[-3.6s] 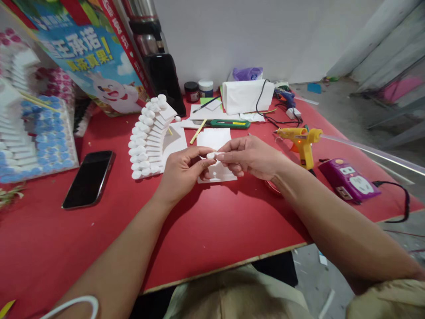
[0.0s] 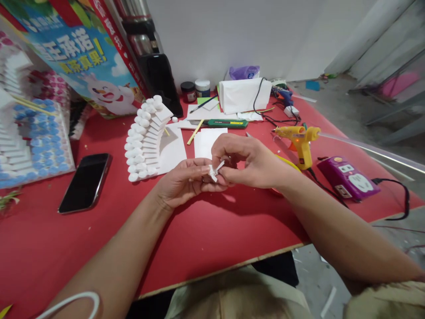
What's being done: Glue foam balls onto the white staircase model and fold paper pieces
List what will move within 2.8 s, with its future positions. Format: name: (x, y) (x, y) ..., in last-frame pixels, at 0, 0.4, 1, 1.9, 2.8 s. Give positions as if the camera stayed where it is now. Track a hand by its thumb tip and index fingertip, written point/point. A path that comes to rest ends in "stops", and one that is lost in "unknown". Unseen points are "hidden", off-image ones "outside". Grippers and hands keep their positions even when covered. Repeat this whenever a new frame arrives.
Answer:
small folded white paper piece: (214, 172) (214, 170) (215, 157) (210, 154) (209, 157)
left hand: (216, 171)/(222, 169) (212, 168)/(217, 170) (215, 158)/(215, 156) (212, 155)/(210, 154) (214, 159)/(209, 156)
right hand: (225, 172)/(220, 171) (221, 166)/(222, 167) (215, 159)/(216, 155) (288, 162)/(308, 178) (284, 138)/(286, 141)

